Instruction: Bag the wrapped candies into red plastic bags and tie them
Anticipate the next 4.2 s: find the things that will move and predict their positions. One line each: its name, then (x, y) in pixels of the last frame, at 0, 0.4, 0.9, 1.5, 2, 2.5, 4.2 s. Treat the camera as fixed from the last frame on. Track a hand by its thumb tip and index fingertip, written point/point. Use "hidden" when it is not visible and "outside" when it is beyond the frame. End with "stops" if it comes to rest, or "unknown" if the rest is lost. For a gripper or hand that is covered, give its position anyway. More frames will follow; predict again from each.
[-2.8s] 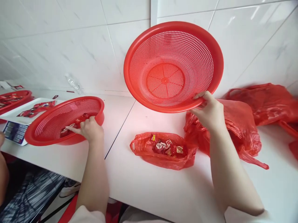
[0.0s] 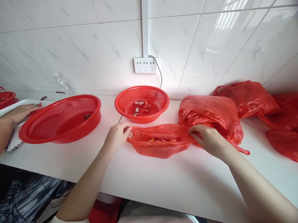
red plastic bag: (159, 141) (159, 124) (145, 129) (150, 121) (154, 133) (152, 127) (159, 124)
left hand: (130, 128)/(133, 128) (126, 94)/(123, 90) (127, 110)/(123, 95) (109, 101)/(113, 105) (166, 111)/(165, 122) (150, 98)/(156, 104) (127, 107)/(136, 96)
right hand: (193, 134)/(189, 135) (198, 103)/(197, 103) (168, 128)/(161, 116) (193, 87)/(199, 79) (166, 110)/(159, 102) (176, 115)/(173, 113) unknown

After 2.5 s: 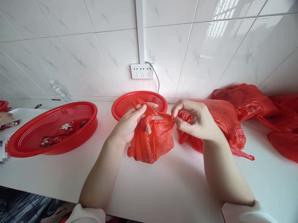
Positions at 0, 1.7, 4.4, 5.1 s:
red plastic bag: (151, 138) (159, 134) outside outside
red plastic bag: hidden hidden (198, 115) (168, 110)
left hand: (148, 104)/(155, 111) (124, 114)/(134, 103) (154, 120)/(152, 113) (159, 114)/(150, 120)

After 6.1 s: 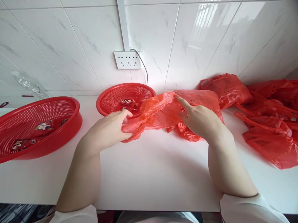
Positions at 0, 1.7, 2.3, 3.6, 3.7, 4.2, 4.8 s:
red plastic colander basket: (126, 100) (126, 100) (126, 100) (129, 98) (130, 95) (135, 92) (131, 91)
red plastic bag: (156, 113) (149, 143) (143, 146) (140, 148) stops
dark red candy with white emblem: hidden hidden hidden (131, 93) (131, 93) (131, 93) (137, 127)
left hand: (133, 130)/(133, 121) (138, 146)/(145, 139) (137, 148)/(141, 148) (128, 129)/(128, 128) (129, 131)/(129, 131) (132, 134)/(133, 133) (127, 130)/(130, 126)
right hand: (179, 113)/(176, 98) (157, 148)/(152, 143) (154, 141)/(148, 143) (149, 116)/(146, 113) (152, 116)/(148, 112) (149, 122)/(142, 122) (139, 131)/(135, 128)

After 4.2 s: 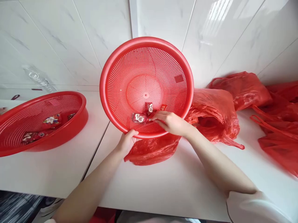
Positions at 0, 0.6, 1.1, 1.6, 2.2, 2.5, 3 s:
red plastic colander basket: (147, 88) (142, 87) (134, 87) (149, 91) (142, 86) (141, 84) (141, 83)
dark red candy with white emblem: (139, 118) (145, 126) (146, 122) (155, 144) stops
long dark red candy bar with white ends: (134, 117) (134, 117) (134, 117) (137, 118) (143, 127) (145, 127) (145, 134)
left hand: (139, 132)/(140, 132) (133, 128)/(137, 124) (130, 126)/(134, 125) (140, 134)/(142, 131) (136, 130)/(139, 125) stops
right hand: (157, 121)/(150, 120) (147, 130)/(142, 127) (150, 127)/(146, 127) (142, 134)/(138, 118) (147, 130)/(141, 126) (149, 124)/(144, 122) (148, 133)/(143, 125)

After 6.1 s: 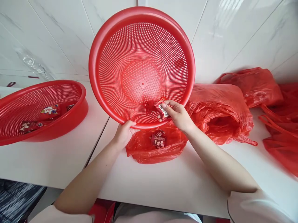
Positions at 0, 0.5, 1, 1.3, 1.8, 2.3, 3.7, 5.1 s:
red plastic colander basket: (142, 69) (144, 71) (160, 78) (156, 80) (150, 83) (149, 80) (156, 84) (132, 71)
red candy with white label: (163, 110) (146, 142) stops
red and gold candy packet: (151, 107) (151, 107) (154, 115) (153, 119) (156, 110) (156, 109) (161, 125) (159, 126)
left hand: (137, 123)/(138, 120) (138, 124)/(140, 121) (143, 129)/(146, 125) (142, 127)/(143, 126) (139, 125)/(142, 122) (138, 125)/(141, 121) (142, 127)/(145, 125) (133, 120)/(136, 119)
right hand: (162, 104)/(161, 107) (154, 118)/(153, 116) (157, 119)/(151, 113) (155, 122)/(151, 119) (159, 104)/(155, 108) (155, 115)/(154, 111) (162, 129)/(165, 132) (162, 124)/(161, 130)

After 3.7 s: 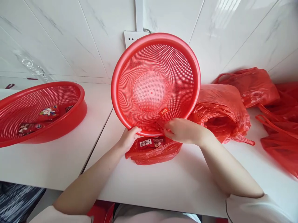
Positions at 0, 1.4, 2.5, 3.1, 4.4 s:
red plastic colander basket: (156, 85) (132, 73) (140, 79) hidden (133, 62)
red and gold candy packet: (161, 126) (159, 127) (160, 138) stops
small orange-red candy packet: (164, 112) (164, 112) (158, 121) (158, 121) (147, 144)
left hand: (142, 129)/(145, 126) (134, 122)/(136, 121) (135, 124)/(134, 122) unknown
right hand: (163, 130)/(165, 133) (162, 125)/(161, 131) (158, 123)/(153, 116) (158, 119)/(156, 120) (165, 111)/(167, 102)

